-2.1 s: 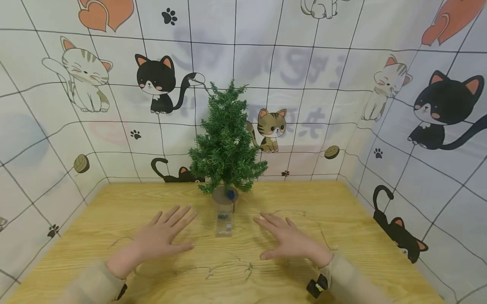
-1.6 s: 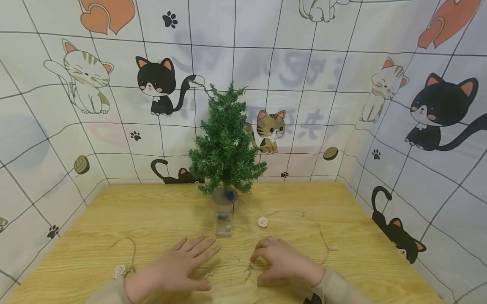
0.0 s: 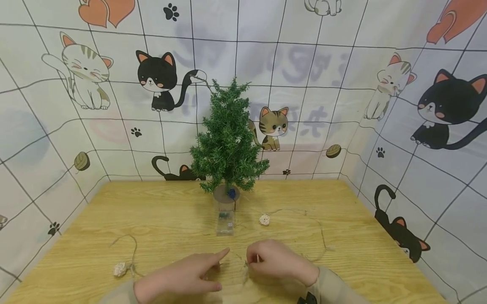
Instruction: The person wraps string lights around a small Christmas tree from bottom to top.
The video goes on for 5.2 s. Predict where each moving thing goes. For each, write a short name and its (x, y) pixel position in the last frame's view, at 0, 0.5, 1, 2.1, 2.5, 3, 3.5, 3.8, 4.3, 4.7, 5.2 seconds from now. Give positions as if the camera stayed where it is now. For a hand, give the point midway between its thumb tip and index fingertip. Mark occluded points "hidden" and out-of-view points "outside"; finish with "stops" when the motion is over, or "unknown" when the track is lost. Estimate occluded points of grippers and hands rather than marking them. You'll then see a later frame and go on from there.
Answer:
twine string lights with white woven balls: (237, 263) (236, 257) (236, 247) (232, 229) (223, 221) (216, 218) (203, 199) (197, 191) (186, 178) (194, 196) (229, 236)
left hand: (230, 267) (229, 256) (221, 251) (201, 242) (185, 231) (171, 215) (147, 193) (129, 181) (92, 160) (117, 197) (158, 250)
right hand: (253, 266) (251, 257) (257, 246) (261, 234) (258, 226) (262, 231) (259, 219) (270, 224) (284, 221) (277, 203) (262, 205)

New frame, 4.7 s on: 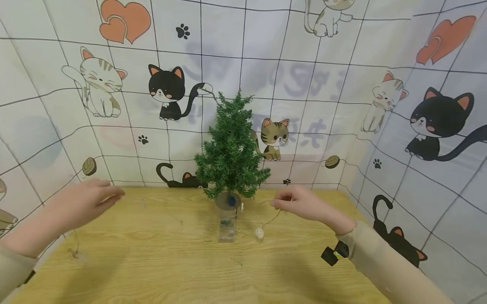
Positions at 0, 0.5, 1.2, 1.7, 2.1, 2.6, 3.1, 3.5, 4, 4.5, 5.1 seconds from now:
twine string lights with white woven balls: (199, 199) (233, 237) (227, 216) (211, 185) (202, 163) (189, 137) (203, 134) (216, 133) (222, 135) (234, 137) (235, 111)
left hand: (126, 198) (161, 254) (222, 232) (179, 213) (163, 156) (140, 123) (157, 119) (178, 118) (196, 124) (216, 124) (215, 95)
right hand: (278, 208) (264, 209) (244, 188) (249, 173) (253, 175) (248, 166) (259, 160) (273, 160) (278, 162) (283, 170) (282, 149)

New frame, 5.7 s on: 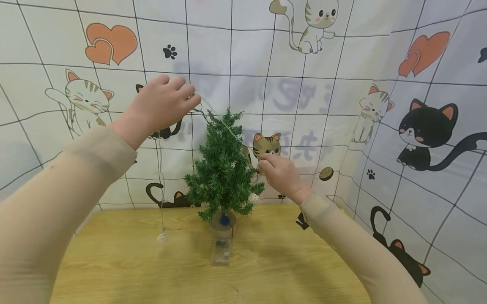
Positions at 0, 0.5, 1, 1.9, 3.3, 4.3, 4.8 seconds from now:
twine string lights with white woven balls: (218, 119) (224, 105) (234, 98) (232, 101) (215, 123) (198, 181) (195, 190)
left hand: (191, 97) (196, 91) (203, 89) (202, 96) (206, 118) (197, 173) unknown
right hand: (263, 161) (267, 149) (270, 142) (268, 137) (268, 147) (255, 189) (259, 201)

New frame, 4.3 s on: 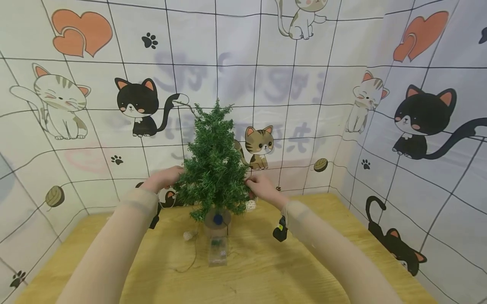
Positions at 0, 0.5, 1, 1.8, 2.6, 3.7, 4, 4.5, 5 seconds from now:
twine string lights with white woven balls: (187, 180) (184, 189) (184, 185) (178, 167) (161, 168) (140, 183) (150, 195) (181, 201) (184, 186)
right hand: (248, 186) (252, 198) (252, 196) (248, 178) (252, 182) (224, 179) (204, 189) (173, 202) (198, 190)

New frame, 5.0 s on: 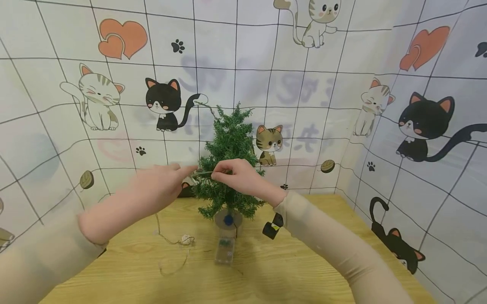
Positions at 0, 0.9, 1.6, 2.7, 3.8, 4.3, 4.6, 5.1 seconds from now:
twine string lights with white woven balls: (203, 173) (198, 190) (196, 188) (196, 176) (235, 167) (225, 127) (223, 124) (218, 124)
left hand: (193, 175) (171, 195) (159, 182) (168, 161) (223, 130) (206, 134) (189, 140) (165, 127)
right hand: (215, 178) (229, 192) (232, 194) (235, 197) (228, 149) (241, 129) (247, 124) (261, 122)

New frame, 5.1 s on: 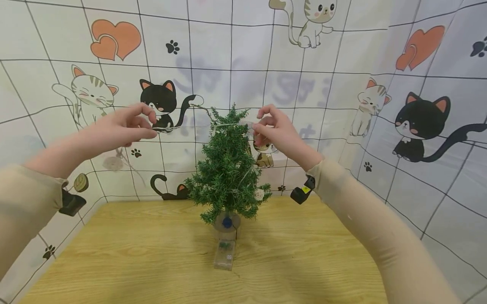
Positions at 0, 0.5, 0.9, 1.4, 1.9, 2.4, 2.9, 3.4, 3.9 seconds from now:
twine string lights with white woven balls: (213, 126) (225, 109) (239, 96) (242, 101) (239, 121) (236, 150) (232, 155) (227, 159) (224, 159)
left hand: (159, 129) (167, 93) (194, 80) (202, 82) (205, 95) (194, 117) (184, 134) (168, 140) (159, 141)
right hand: (256, 123) (261, 129) (267, 125) (266, 131) (262, 141) (256, 154) (255, 166) stops

